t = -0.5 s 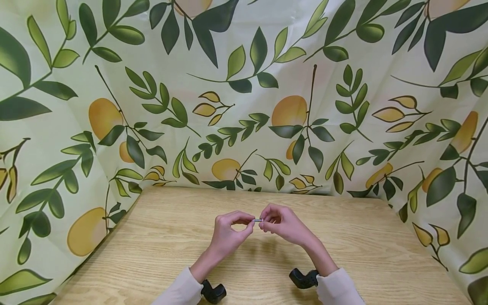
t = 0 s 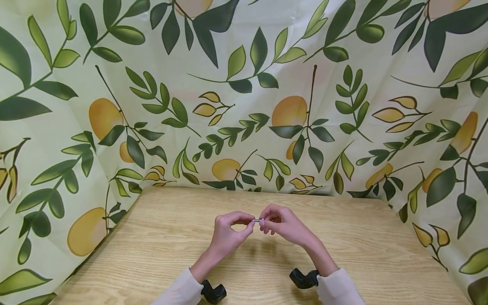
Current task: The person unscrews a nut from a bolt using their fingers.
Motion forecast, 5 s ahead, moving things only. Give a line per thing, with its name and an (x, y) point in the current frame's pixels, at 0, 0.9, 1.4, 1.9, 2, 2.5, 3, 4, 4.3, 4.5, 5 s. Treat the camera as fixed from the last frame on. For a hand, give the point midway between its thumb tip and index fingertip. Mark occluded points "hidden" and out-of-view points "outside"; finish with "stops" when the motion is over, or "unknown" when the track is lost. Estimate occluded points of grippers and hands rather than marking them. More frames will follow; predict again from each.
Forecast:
small silver bolt: (257, 220) (258, 221) (258, 221) (257, 219) (257, 219) (257, 219) (256, 219) (252, 215) (241, 209) (233, 208) (223, 213)
small silver nut: (261, 220) (263, 221) (261, 221) (260, 219) (261, 219) (263, 219) (262, 220) (265, 218) (264, 215) (264, 215) (255, 211)
left hand: (257, 223) (258, 224) (257, 223) (257, 222) (256, 222) (257, 222) (256, 222) (251, 216) (240, 210) (232, 210) (221, 215)
right hand: (262, 224) (264, 226) (263, 226) (262, 223) (263, 224) (264, 223) (263, 223) (265, 221) (265, 218) (265, 219) (256, 212)

